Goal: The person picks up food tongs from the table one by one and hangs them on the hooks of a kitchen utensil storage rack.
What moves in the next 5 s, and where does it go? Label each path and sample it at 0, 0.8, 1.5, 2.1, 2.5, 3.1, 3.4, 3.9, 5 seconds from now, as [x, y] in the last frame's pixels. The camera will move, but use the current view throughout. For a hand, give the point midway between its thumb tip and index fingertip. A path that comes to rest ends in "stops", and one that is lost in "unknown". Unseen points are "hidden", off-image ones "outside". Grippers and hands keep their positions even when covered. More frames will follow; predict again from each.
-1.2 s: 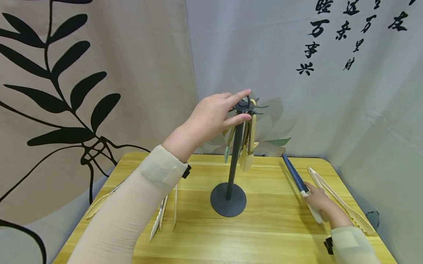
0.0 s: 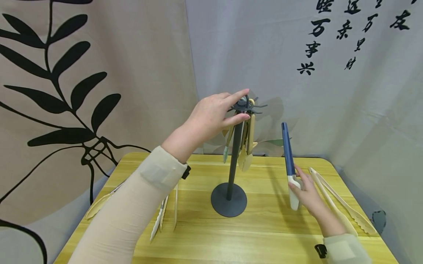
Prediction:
blue tongs with white tips: [290, 166] [288, 158] [283, 149] [281, 145] [279, 143] [279, 142] [277, 142] [276, 142] [270, 142]
right hand: [288, 172] [284, 169] [279, 164] [275, 162] [274, 161] [275, 161] [274, 161] [274, 161] [270, 162]

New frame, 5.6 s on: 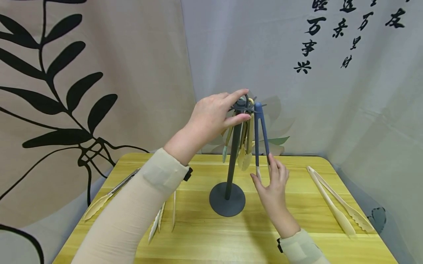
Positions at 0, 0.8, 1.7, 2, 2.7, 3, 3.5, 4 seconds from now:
blue tongs with white tips: [262, 143] [256, 145] [245, 141] stops
left hand: [245, 105] [245, 105] [245, 105] [244, 106] [239, 98] [236, 98] [237, 102] [239, 102]
right hand: [256, 165] [249, 168] [251, 170] [257, 173] [283, 181] [293, 183] [308, 181] [318, 188]

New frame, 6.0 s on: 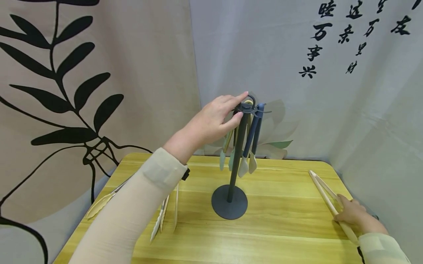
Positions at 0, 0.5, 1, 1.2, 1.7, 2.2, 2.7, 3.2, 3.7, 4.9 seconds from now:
cream plastic tongs: [338, 205] [334, 204] [327, 192] [322, 186] [314, 175] [307, 169] [298, 164] [291, 160] [286, 155] [279, 147]
right hand: [330, 206] [327, 203] [322, 192] [319, 189] [311, 180] [303, 176] [294, 171] [287, 170] [281, 167] [273, 162]

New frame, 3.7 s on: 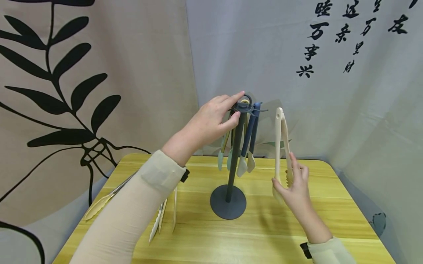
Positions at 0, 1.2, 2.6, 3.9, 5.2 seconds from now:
cream plastic tongs: [283, 155] [276, 148] [270, 145] [265, 145] [256, 145]
right hand: [278, 167] [271, 162] [265, 161] [259, 160] [248, 164]

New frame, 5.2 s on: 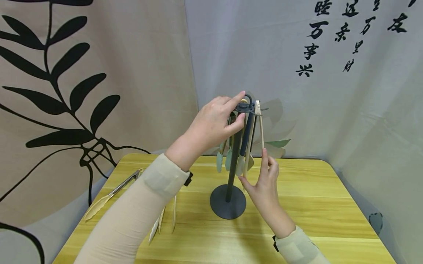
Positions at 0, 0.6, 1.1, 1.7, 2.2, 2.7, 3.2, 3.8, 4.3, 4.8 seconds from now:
right hand: [247, 164] [245, 165] [250, 165] [254, 167] [258, 167] [262, 166] [270, 162] [274, 153] [270, 132] [250, 103]

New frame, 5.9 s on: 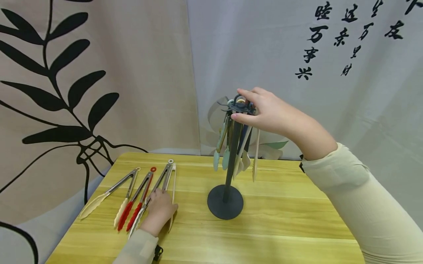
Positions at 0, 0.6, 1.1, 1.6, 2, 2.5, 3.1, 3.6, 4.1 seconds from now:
cream plastic tongs: [169, 196] [172, 195] [176, 193] [180, 186] [183, 176] [185, 166] [189, 158] [192, 151] [198, 145]
left hand: [167, 200] [168, 201] [171, 198] [174, 187] [177, 178] [181, 170] [185, 165] [188, 159] [194, 155]

